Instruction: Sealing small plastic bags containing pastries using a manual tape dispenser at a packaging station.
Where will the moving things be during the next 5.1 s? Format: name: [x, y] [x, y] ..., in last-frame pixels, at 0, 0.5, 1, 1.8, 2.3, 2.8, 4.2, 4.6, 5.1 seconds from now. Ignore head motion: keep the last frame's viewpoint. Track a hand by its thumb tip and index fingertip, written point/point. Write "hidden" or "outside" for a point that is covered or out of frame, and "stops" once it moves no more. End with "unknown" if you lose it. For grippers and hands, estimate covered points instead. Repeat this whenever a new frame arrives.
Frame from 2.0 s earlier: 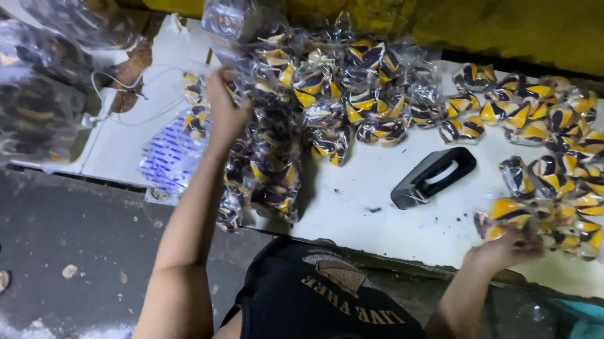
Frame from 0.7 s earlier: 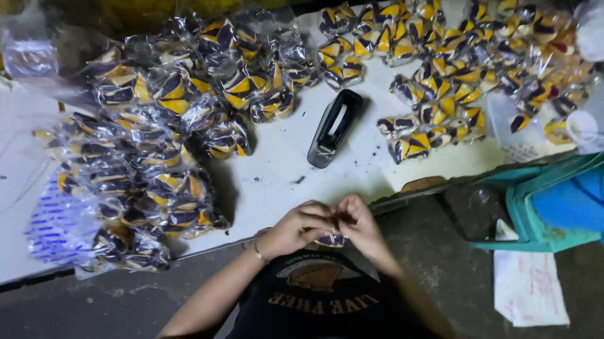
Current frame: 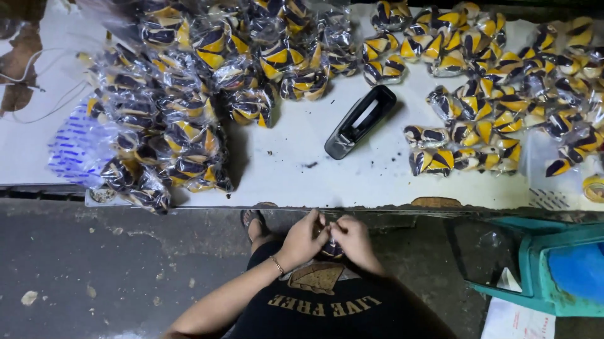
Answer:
bagged purple and yellow pastry: [331, 245] [317, 185] [313, 167] hidden hidden hidden hidden hidden hidden
bagged purple and yellow pastry: hidden hidden hidden [271, 96] [336, 195] [333, 237] [311, 191] [297, 168] [257, 164]
left hand: [329, 229]/[323, 225] [309, 172]/[307, 163] [301, 167]/[299, 161] [265, 105]/[265, 111] [328, 156]/[330, 161] [340, 225]/[339, 225] [300, 172]/[292, 173] [285, 149]/[278, 149] [209, 96]/[208, 63]
right hand: [332, 222]/[336, 231] [340, 142]/[344, 141] [314, 163]/[321, 147] [284, 135]/[309, 97] [348, 184]/[351, 169] [345, 212]/[341, 206] [342, 129]/[347, 129] [310, 160]/[312, 158] [254, 174]/[268, 154]

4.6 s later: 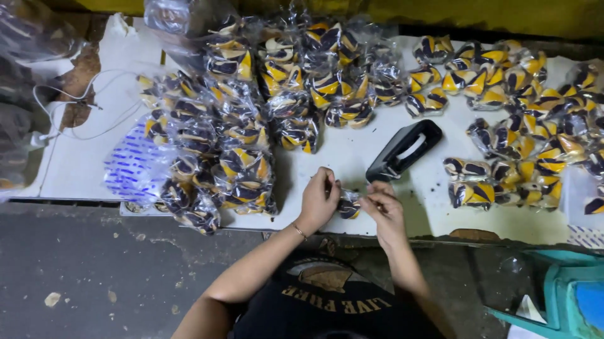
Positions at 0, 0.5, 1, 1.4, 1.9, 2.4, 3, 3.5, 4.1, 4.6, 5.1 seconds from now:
bagged purple and yellow pastry: [348, 203] [309, 197] [535, 141] hidden hidden hidden hidden hidden hidden hidden hidden
bagged purple and yellow pastry: hidden hidden [273, 37] [366, 190] [385, 240] [387, 263] [361, 269] [358, 229] [343, 197] [347, 203] hidden
left hand: [338, 185]/[332, 184] [268, 131]/[271, 101] [253, 33]/[250, 32] [386, 154]/[380, 151] [393, 210]/[393, 215] [395, 259]/[396, 257] [362, 256]/[358, 255] [353, 219]/[352, 207] [335, 187]/[340, 180] [290, 104]/[286, 96] [361, 172]/[365, 171]
right hand: [361, 196]/[363, 194] [306, 206]/[318, 187] [522, 145]/[543, 162] [379, 176]/[385, 171] [393, 238]/[391, 236] [392, 241]/[392, 230] [370, 259]/[369, 257] [399, 172]/[406, 172] [347, 190]/[349, 183] [351, 206]/[364, 191] [380, 175]/[395, 154]

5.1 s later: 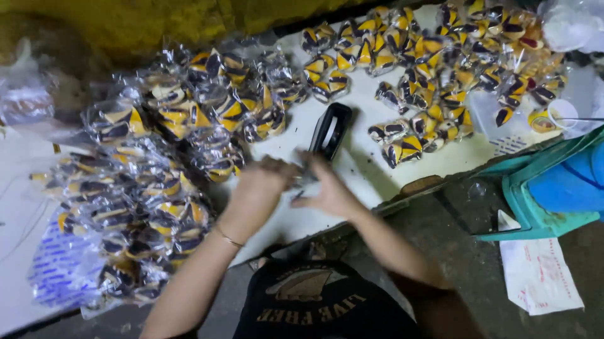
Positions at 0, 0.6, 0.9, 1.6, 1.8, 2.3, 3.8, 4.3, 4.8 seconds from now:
bagged purple and yellow pastry: [294, 175] [326, 234] [326, 264] [321, 256] [308, 258] [300, 253] [342, 214] [377, 109] [357, 111]
bagged purple and yellow pastry: hidden [213, 148] [213, 148] [213, 148] [213, 148] [213, 148] [213, 148] [216, 151] [250, 189]
left hand: [281, 182]/[285, 179] [346, 220]/[339, 218] [337, 243]/[330, 251] [323, 256]/[331, 251] [312, 250]/[318, 243] [288, 246]/[292, 246] [326, 211]/[320, 208] [222, 158]/[218, 162] [252, 193]/[249, 184]
right hand: [304, 176]/[310, 151] [334, 237]/[339, 235] [331, 256]/[339, 255] [328, 237]/[327, 220] [314, 239]/[315, 234] [297, 243]/[298, 243] [340, 219]/[340, 209] [333, 132]/[348, 110] [265, 194]/[267, 191]

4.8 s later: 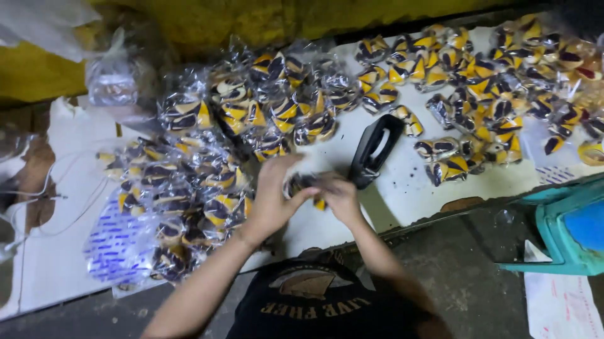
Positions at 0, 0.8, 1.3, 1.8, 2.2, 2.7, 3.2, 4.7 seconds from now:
bagged purple and yellow pastry: [308, 186] [373, 260] [379, 271] [366, 231] [356, 217] [349, 205] [411, 127] [435, 130]
bagged purple and yellow pastry: hidden hidden hidden hidden hidden hidden [302, 105] [380, 270]
left hand: [321, 191]/[317, 181] [381, 250]/[382, 250] [379, 264]/[374, 264] [359, 221]/[352, 229] [348, 200]/[340, 206] [347, 186]/[341, 188] [293, 114]/[292, 116] [381, 262]/[378, 261]
right hand: [314, 193]/[317, 190] [376, 243]/[378, 229] [379, 261]/[379, 261] [379, 162]/[380, 164] [366, 189]/[371, 186] [358, 190]/[367, 183] [379, 134]/[409, 114] [383, 261]/[383, 261]

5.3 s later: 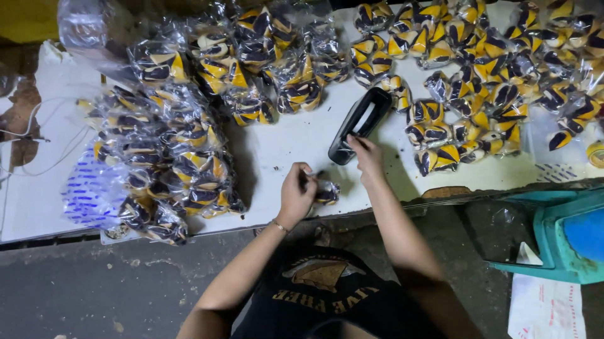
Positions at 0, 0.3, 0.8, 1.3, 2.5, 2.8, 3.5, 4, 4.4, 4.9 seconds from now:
bagged purple and yellow pastry: [325, 191] [322, 175] [314, 171] [423, 90] hidden hidden hidden hidden hidden hidden
bagged purple and yellow pastry: [299, 97] [299, 97] [299, 97] [302, 93] [352, 242] [347, 243] [330, 224] [307, 178] [320, 171] [434, 92]
left hand: [312, 182]/[309, 173] [311, 166]/[309, 156] [307, 151]/[311, 142] [301, 92]/[297, 94] [355, 232]/[355, 229] [350, 235]/[350, 226] [326, 208]/[318, 205] [300, 166]/[296, 159] [311, 171]/[308, 172] [278, 26]/[272, 12]
right hand: [349, 136]/[353, 141] [339, 160]/[344, 159] [317, 168]/[326, 156] [410, 85]/[427, 93] [357, 212]/[357, 205] [347, 236]/[350, 224] [328, 198]/[339, 199] [338, 160]/[344, 158] [323, 160]/[338, 148] [414, 101]/[443, 90]

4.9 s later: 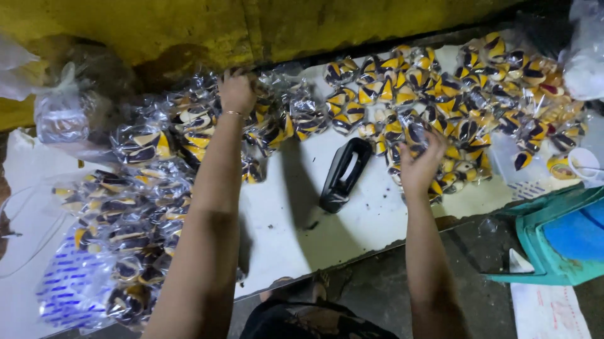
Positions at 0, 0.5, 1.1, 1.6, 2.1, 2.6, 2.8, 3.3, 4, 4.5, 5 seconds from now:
bagged purple and yellow pastry: [242, 87] [351, 224] [363, 275] [334, 284] [323, 264] [322, 229] [331, 230] [372, 206] hidden hidden hidden
bagged purple and yellow pastry: hidden hidden hidden hidden hidden hidden hidden hidden [363, 146] [338, 269] [306, 273]
left hand: [260, 87]/[253, 76] [348, 190]/[347, 187] [367, 273]/[370, 268] [338, 278]/[334, 267] [314, 250]/[308, 243] [313, 217]/[310, 208] [324, 216]/[323, 208] [336, 155]/[327, 146] [349, 136]/[352, 132] [340, 250]/[343, 254] [306, 264]/[311, 262]
right hand: [399, 144]/[423, 133] [360, 223]/[361, 215] [363, 247]/[363, 236] [340, 276]/[332, 272] [324, 239]/[337, 241] [336, 203]/[341, 200] [338, 218]/[341, 216] [373, 204]/[383, 187] [358, 157]/[369, 126] [338, 252]/[343, 251] [310, 258]/[311, 245]

